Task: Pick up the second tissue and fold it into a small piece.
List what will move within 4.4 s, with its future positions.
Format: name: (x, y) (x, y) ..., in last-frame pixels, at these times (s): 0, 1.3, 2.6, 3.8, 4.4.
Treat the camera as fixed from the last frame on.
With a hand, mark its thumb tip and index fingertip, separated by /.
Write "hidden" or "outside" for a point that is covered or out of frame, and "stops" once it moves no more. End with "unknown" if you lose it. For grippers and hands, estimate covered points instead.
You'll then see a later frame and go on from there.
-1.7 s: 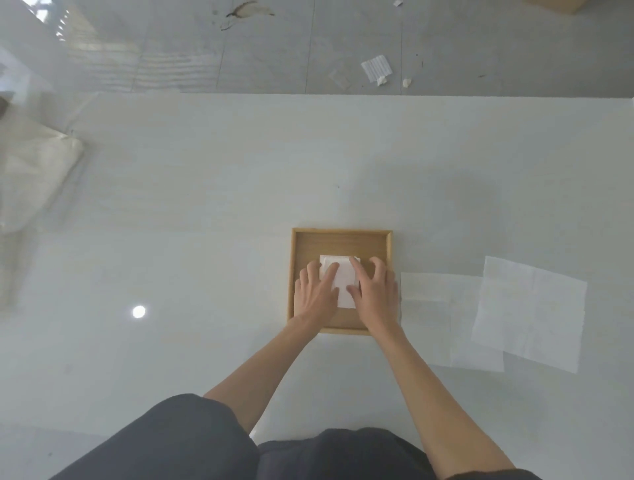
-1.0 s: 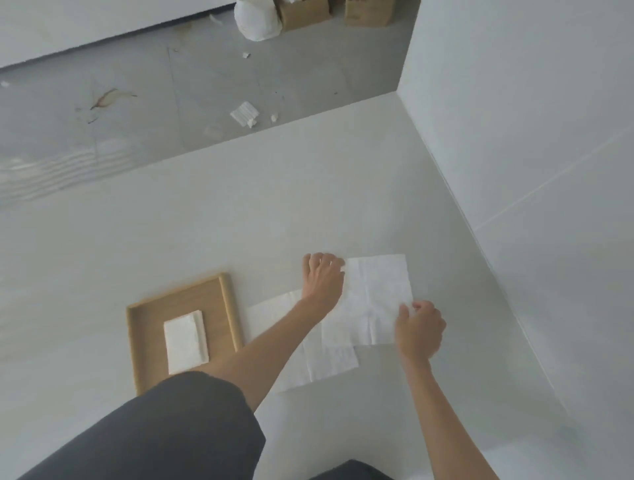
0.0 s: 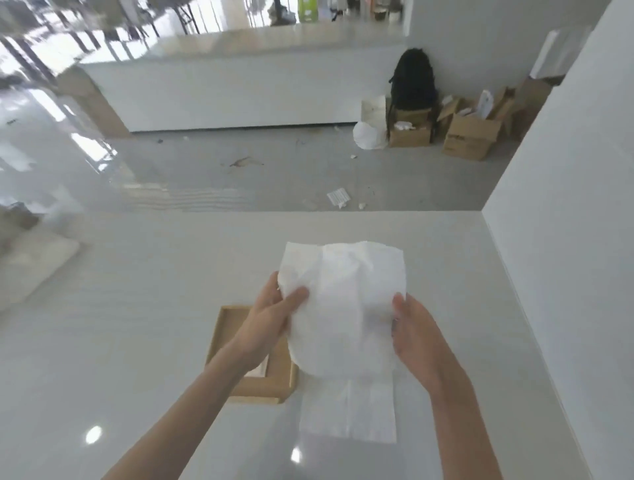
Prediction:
white paper tissue: (344, 309) (100, 283) (144, 267) (149, 260) (149, 260)
left hand: (306, 289)/(306, 277) (81, 235)/(60, 219) (109, 224)/(103, 209) (142, 235)/(173, 245) (154, 237)/(132, 193)
right hand: (388, 292)/(367, 289) (262, 238)/(202, 222) (248, 218)/(241, 182) (222, 227)/(222, 217) (216, 217)/(232, 177)

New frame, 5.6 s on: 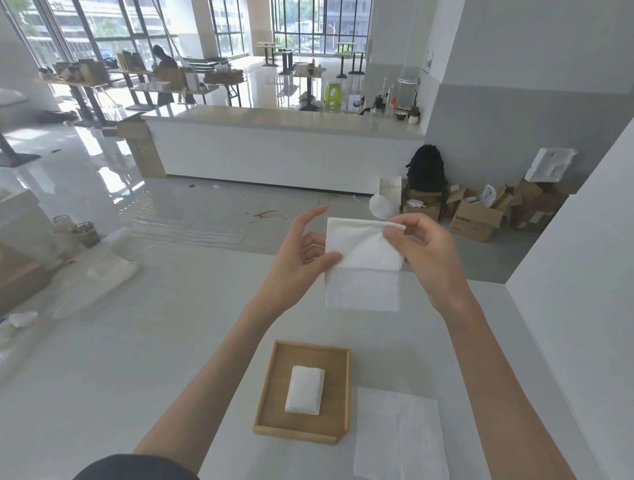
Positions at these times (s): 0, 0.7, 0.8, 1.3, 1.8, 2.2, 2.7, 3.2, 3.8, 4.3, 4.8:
white paper tissue: (364, 263) (353, 250) (353, 249) (360, 245) (358, 240) (347, 277) (312, 304) (311, 368) (305, 385) (304, 388) (304, 391)
left hand: (338, 252)/(328, 211) (334, 255)/(336, 231) (332, 255)/(336, 231) (329, 236)/(331, 234) (337, 247)/(335, 234) (325, 249)/(350, 268) (296, 306)/(304, 310) (302, 361)/(304, 365) (290, 396)/(298, 373) (292, 402)/(296, 370) (294, 397)/(295, 365)
right hand: (387, 228)/(388, 222) (365, 262)/(365, 241) (367, 259)/(366, 241) (381, 238)/(379, 236) (380, 250)/(378, 240) (369, 267)/(361, 259) (329, 282)/(329, 266) (322, 359)/(335, 327) (314, 396)/(312, 383) (315, 403)/(317, 385) (327, 392)/(333, 375)

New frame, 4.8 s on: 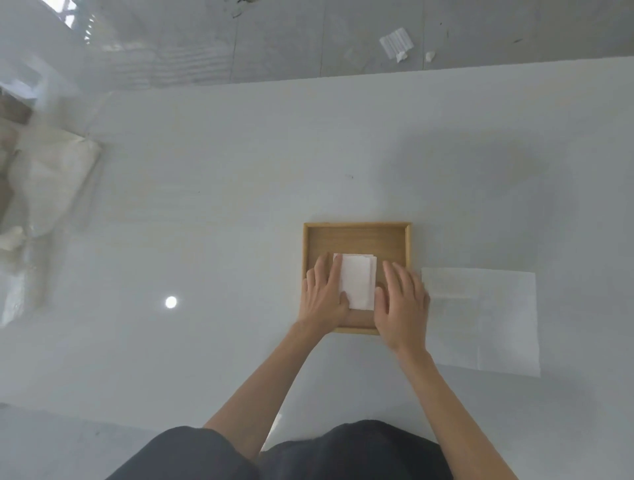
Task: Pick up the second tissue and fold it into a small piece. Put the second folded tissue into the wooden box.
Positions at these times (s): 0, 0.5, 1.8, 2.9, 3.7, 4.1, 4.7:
white paper tissue: (480, 320) (479, 320) (430, 360) (489, 318) (586, 408) (621, 354) outside
left hand: (342, 295)/(336, 256) (483, 288)/(480, 261) (346, 339)/(341, 322) (347, 296)/(358, 304) (577, 363)/(571, 351) (565, 346)/(582, 314) (553, 329)/(577, 268)
right hand: (384, 289)/(390, 265) (522, 344)/(534, 343) (513, 338)/(495, 289) outside unknown

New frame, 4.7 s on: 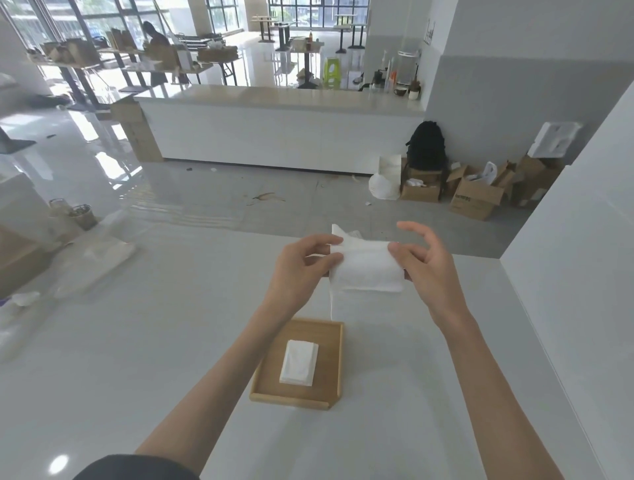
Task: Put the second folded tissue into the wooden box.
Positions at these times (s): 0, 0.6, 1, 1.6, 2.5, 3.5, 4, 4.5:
white paper tissue: (367, 269) (360, 257) (369, 263) (367, 249) (362, 234) (361, 244) (357, 264) (343, 282)
left hand: (336, 255)/(339, 241) (332, 242)/(338, 240) (341, 247)/(332, 218) (344, 259)/(350, 243) (337, 245)/(342, 230) (333, 246)/(334, 226) (329, 303)/(354, 291) (331, 289)/(331, 298)
right hand: (390, 243)/(397, 225) (387, 245)/(388, 245) (396, 231)/(397, 227) (389, 237)/(388, 229) (379, 244)/(379, 233) (382, 240)/(383, 227) (361, 252)/(348, 257) (347, 234)/(329, 247)

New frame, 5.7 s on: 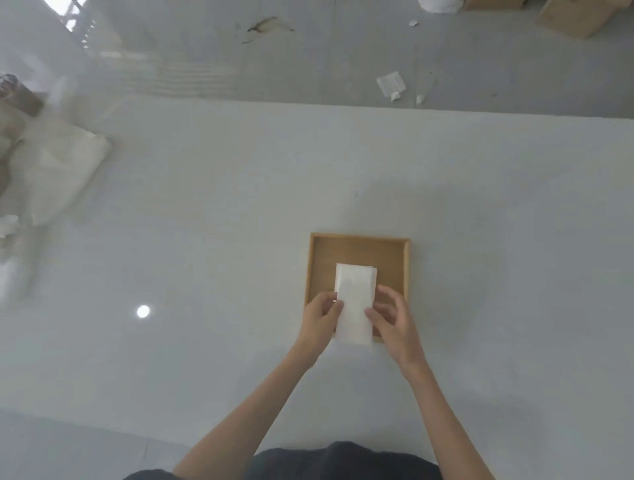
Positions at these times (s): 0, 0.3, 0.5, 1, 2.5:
white paper tissue: (355, 305) (355, 300) (354, 296) stops
left hand: (340, 303)/(344, 301) (346, 302)/(346, 283) (341, 306)/(345, 279) (337, 308)/(342, 267) (349, 287)/(338, 263)
right hand: (366, 310)/(376, 291) (366, 303)/(362, 291) (364, 305)/(362, 288) (361, 307)/(362, 285) (361, 288)/(373, 268)

